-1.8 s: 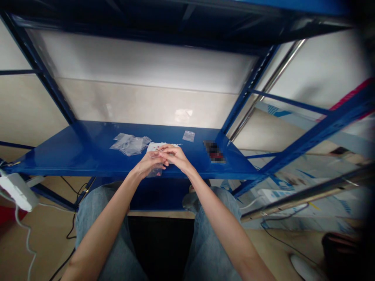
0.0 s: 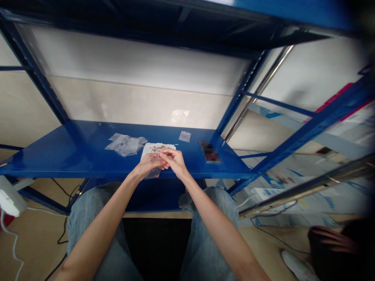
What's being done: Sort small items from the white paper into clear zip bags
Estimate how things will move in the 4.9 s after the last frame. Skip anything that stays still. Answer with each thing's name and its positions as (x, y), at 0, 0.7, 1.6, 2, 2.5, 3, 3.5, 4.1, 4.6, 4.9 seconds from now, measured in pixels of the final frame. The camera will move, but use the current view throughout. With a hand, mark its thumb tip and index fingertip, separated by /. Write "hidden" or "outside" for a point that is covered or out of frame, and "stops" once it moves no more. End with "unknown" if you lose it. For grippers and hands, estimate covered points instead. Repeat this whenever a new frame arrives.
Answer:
clear zip bag: (154, 169) (168, 156) (176, 157) (173, 155) (179, 158) (180, 162) (176, 158) (183, 149) (190, 148) (190, 148)
clear zip bag: hidden hidden hidden hidden hidden hidden hidden (118, 137) (114, 136) (112, 129)
left hand: (168, 161)/(168, 161) (170, 170)/(173, 158) (162, 148)/(163, 154) (162, 147)/(162, 154) (166, 151)/(167, 156) (165, 151)/(166, 156) (162, 150)/(163, 158) (127, 145)/(123, 135) (112, 137)/(114, 136) (113, 132)/(111, 131)
right hand: (160, 152)/(159, 153) (168, 150)/(166, 154) (171, 149)/(171, 155) (169, 150)/(167, 155) (168, 150)/(168, 157) (168, 150)/(171, 157) (178, 144)/(176, 154) (189, 145)/(188, 137) (188, 147)/(182, 141) (177, 150)/(170, 146)

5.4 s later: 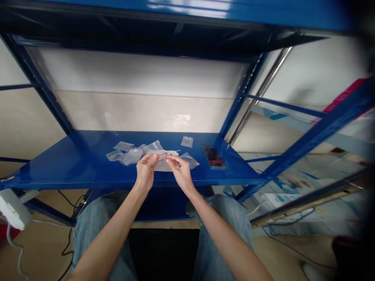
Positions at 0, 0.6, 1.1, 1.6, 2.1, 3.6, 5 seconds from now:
clear zip bag: (155, 150) (161, 159) (162, 163) (157, 164) (139, 159) (146, 161) (158, 165)
left hand: (158, 156)/(156, 156) (163, 159)/(157, 159) (158, 157)/(160, 155) (156, 156)/(157, 155) (138, 152)/(137, 154) (143, 155)/(144, 153) (158, 159)/(159, 157)
right hand: (166, 161)/(164, 158) (166, 164)/(168, 154) (170, 162)/(170, 159) (159, 169)/(160, 159) (168, 161)/(162, 160) (153, 160)/(150, 162) (160, 161)/(159, 160)

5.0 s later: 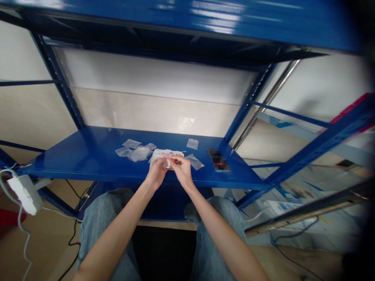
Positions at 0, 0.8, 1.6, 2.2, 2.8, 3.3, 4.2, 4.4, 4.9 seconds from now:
clear zip bag: (166, 163) (157, 157) (160, 157) (171, 161) (172, 162) (170, 155) (155, 157) (155, 157) (160, 158)
left hand: (167, 157)/(167, 155) (158, 154)/(159, 153) (160, 153)/(159, 154) (172, 157)/(170, 158) (171, 157)/(171, 158) (166, 154)/(162, 143) (159, 156)/(159, 155) (159, 155)/(162, 153) (164, 158)/(163, 158)
right hand: (168, 159)/(167, 159) (165, 153)/(165, 154) (167, 150)/(167, 151) (172, 157)/(173, 160) (175, 155)/(173, 158) (178, 154)/(176, 156) (180, 151)/(177, 152) (174, 155)/(173, 156) (168, 158)/(168, 158)

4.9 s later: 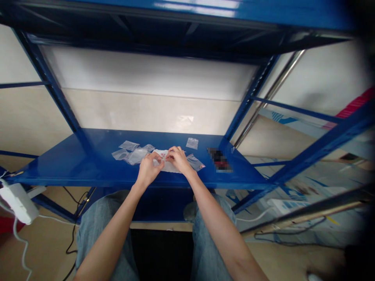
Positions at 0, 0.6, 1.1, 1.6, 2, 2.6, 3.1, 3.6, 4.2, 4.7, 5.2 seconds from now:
clear zip bag: (158, 161) (163, 167) (190, 168) (184, 173) (184, 174) (186, 178) (185, 171) (184, 170) (188, 175) (202, 161) (204, 161)
left hand: (163, 161)/(162, 161) (169, 166)/(169, 166) (185, 177)/(186, 170) (170, 159)/(171, 164) (169, 160)/(172, 166) (173, 163)/(174, 169) (171, 162)/(173, 165) (172, 162)/(172, 163) (172, 164)/(172, 164) (145, 149)/(146, 148) (144, 156)/(143, 147)
right hand: (166, 159)/(167, 160) (164, 161)/(162, 162) (184, 155)/(186, 151) (179, 161)/(178, 164) (179, 161)/(178, 166) (175, 164)/(175, 166) (178, 162)/(177, 165) (178, 161)/(178, 166) (179, 162)/(179, 168) (198, 150)/(195, 154) (203, 150)/(202, 146)

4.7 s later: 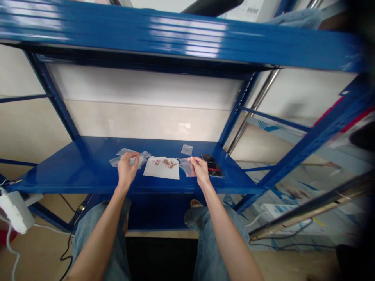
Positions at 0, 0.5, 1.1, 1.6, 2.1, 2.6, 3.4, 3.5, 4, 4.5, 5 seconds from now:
clear zip bag: hidden (137, 160) (158, 170) hidden hidden hidden hidden hidden (158, 173) (156, 170) (154, 175)
left hand: (141, 157)/(142, 155) (140, 163)/(139, 154) (159, 169)/(164, 163) (162, 172)/(166, 171) (159, 171)/(165, 166) (167, 177)/(169, 178) (150, 165)/(152, 165) (154, 168)/(157, 165) (161, 171)/(163, 171) (164, 168)/(163, 168) (158, 163)/(160, 162)
right hand: (190, 156)/(189, 161) (195, 156)/(195, 152) (169, 170)/(165, 168) (166, 178)/(156, 175) (165, 181)/(155, 177) (163, 187)/(158, 185) (175, 166)/(169, 163) (179, 163)/(176, 161) (176, 160)/(174, 161) (161, 164)/(158, 165) (163, 159)/(162, 159)

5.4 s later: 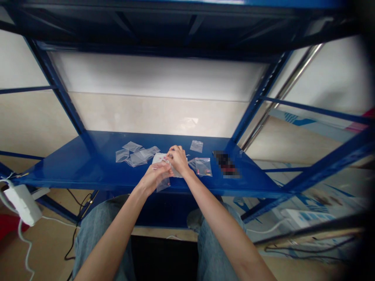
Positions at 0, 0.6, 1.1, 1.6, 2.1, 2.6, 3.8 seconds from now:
clear zip bag: (162, 177) (163, 181) (156, 174) (158, 179) (159, 182) (151, 172) (165, 186)
left hand: (171, 165)/(170, 168) (177, 170)/(174, 174) (163, 160)/(162, 163) (169, 166)/(169, 168) (174, 171)/(172, 175) (159, 158)/(157, 161) (181, 179)/(181, 178)
right hand: (167, 155)/(167, 157) (168, 162)/(165, 163) (169, 157)/(167, 158) (168, 155)/(168, 156) (165, 165)/(165, 165) (176, 155)/(174, 155) (173, 169)/(173, 172)

